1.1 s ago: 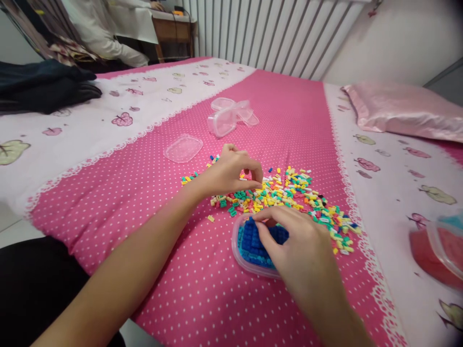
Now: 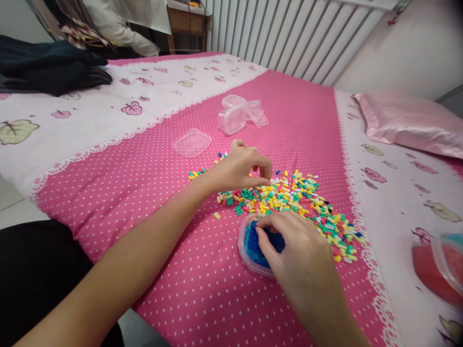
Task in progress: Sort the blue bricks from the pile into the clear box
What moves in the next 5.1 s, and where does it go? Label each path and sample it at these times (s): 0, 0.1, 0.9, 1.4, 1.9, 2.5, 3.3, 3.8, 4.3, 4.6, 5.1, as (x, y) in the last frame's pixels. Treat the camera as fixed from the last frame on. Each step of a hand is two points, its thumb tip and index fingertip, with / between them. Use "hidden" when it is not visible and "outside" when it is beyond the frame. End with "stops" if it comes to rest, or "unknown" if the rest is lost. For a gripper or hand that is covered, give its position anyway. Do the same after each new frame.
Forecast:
left hand: (272, 184)/(266, 184) (271, 184)/(266, 184) (264, 172)/(259, 174) (217, 157)/(221, 158) (224, 159)/(226, 160) (267, 166)/(266, 169) (276, 192)/(273, 190) (272, 209)/(277, 200) (271, 187)/(269, 184) (261, 154)/(252, 158) (226, 159)/(229, 162)
right hand: (262, 227)/(259, 231) (261, 226)/(258, 230) (269, 223)/(259, 225) (308, 207)/(301, 209) (304, 200)/(299, 204) (306, 199)/(301, 188) (266, 225)/(259, 226) (263, 231)/(259, 229) (259, 230)/(255, 230) (259, 228)/(256, 232) (292, 203)/(288, 203)

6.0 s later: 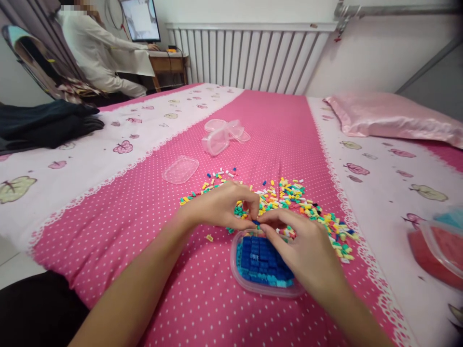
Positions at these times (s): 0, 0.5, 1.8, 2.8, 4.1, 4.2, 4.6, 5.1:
small dark blue brick: (256, 223) (248, 237) (245, 243) hidden hidden hidden hidden hidden
small dark blue brick: (209, 175) (209, 175) (209, 175) (209, 175) (209, 178) (208, 178) (252, 225) (253, 229)
left hand: (256, 228)/(254, 224) (246, 241)/(248, 225) (245, 219)/(244, 209) (206, 168)/(213, 169) (206, 177)/(210, 177) (207, 176)/(210, 176) (252, 228)/(248, 221) (255, 230)/(250, 226)
right hand: (266, 224)/(259, 225) (257, 235)/(252, 235) (252, 248)/(247, 252) (257, 240)/(245, 239) (260, 237)/(248, 240) (262, 234)/(250, 235) (265, 223)/(260, 216) (259, 233)/(255, 235)

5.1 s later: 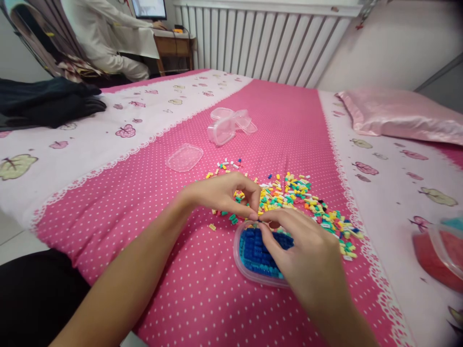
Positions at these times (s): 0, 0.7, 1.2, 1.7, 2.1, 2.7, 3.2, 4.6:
small dark blue brick: (259, 220) (250, 243) (250, 248) (248, 249) hidden hidden hidden hidden
small dark blue brick: (239, 160) (239, 160) (239, 160) (239, 160) (239, 160) (239, 160) (239, 160) (277, 188)
left hand: (260, 221)/(255, 217) (256, 204)/(257, 203) (255, 202)/(258, 202) (255, 202)/(257, 201) (255, 201)/(258, 200) (254, 201)/(257, 200) (231, 168)/(238, 165) (269, 187)/(269, 185)
right hand: (264, 224)/(259, 226) (257, 242)/(252, 246) (255, 240)/(252, 248) (254, 243)/(251, 250) (251, 253)/(252, 251) (252, 251)/(254, 251) (255, 237)/(254, 242) (287, 197)/(279, 189)

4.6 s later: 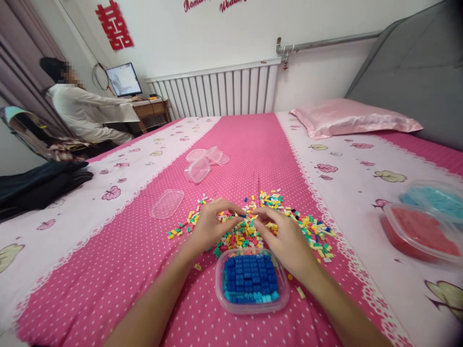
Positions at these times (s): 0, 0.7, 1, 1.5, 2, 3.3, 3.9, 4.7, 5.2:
small dark blue brick: (245, 216) (261, 220) (264, 218) (243, 255) (247, 289) (247, 285) hidden hidden hidden
small dark blue brick: (246, 200) (246, 200) (243, 198) (227, 213) (227, 211) (228, 213) (228, 213) (243, 251) (250, 279)
left hand: (240, 216)/(241, 214) (238, 200)/(242, 195) (242, 198)/(246, 197) (226, 215)/(233, 212) (227, 214)/(232, 210) (228, 215)/(232, 212) (228, 215)/(232, 212) (243, 253)/(259, 231) (245, 285)/(267, 231)
right hand: (256, 221)/(249, 216) (263, 222)/(256, 220) (265, 222)/(257, 220) (257, 258)/(250, 260) (261, 287)/(257, 289) (260, 283)/(258, 288) (261, 275)/(254, 280) (251, 248)/(245, 252) (260, 273)/(256, 284)

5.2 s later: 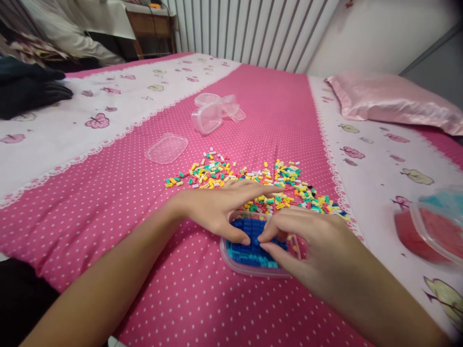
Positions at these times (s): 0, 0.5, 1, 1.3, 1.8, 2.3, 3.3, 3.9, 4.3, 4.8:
small dark blue brick: (258, 242) (245, 253) (245, 253) (245, 252) (245, 252) hidden hidden hidden hidden hidden
left hand: (251, 247)/(290, 197) (246, 241)/(287, 209) (245, 241)/(282, 211) (245, 241)/(282, 211) (246, 240)/(287, 217) (251, 201)/(269, 189) (246, 175)/(251, 164) (238, 170)/(244, 173) (242, 174)/(243, 174) (244, 176)/(243, 175)
right hand: (271, 239)/(268, 249) (257, 250)/(254, 259) (256, 247)/(252, 257) (256, 247)/(253, 257) (254, 247)/(245, 256) (259, 237)/(253, 244) (284, 185)/(288, 169) (287, 186)/(286, 172) (293, 184)/(284, 176) (295, 180)/(288, 175)

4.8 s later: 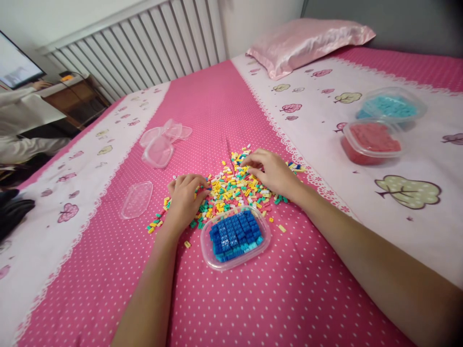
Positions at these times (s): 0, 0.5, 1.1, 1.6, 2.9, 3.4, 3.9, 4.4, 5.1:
small dark blue brick: (205, 187) (210, 191) (207, 212) (206, 234) (217, 245) (216, 246) hidden hidden hidden
left hand: (209, 190)/(208, 189) (214, 192)/(212, 186) (208, 213)/(210, 205) (209, 239)/(205, 213) (199, 220)/(201, 205) (197, 209)/(199, 199) (209, 211)/(209, 207) (208, 210)/(209, 208) (206, 206)/(206, 207)
right hand: (248, 169)/(241, 168) (241, 182)/(241, 180) (237, 185)/(238, 184) (207, 236)/(206, 236) (219, 244)/(221, 248) (220, 243)/(219, 248) (220, 229)/(221, 235) (218, 243)/(215, 252) (234, 188)/(234, 190)

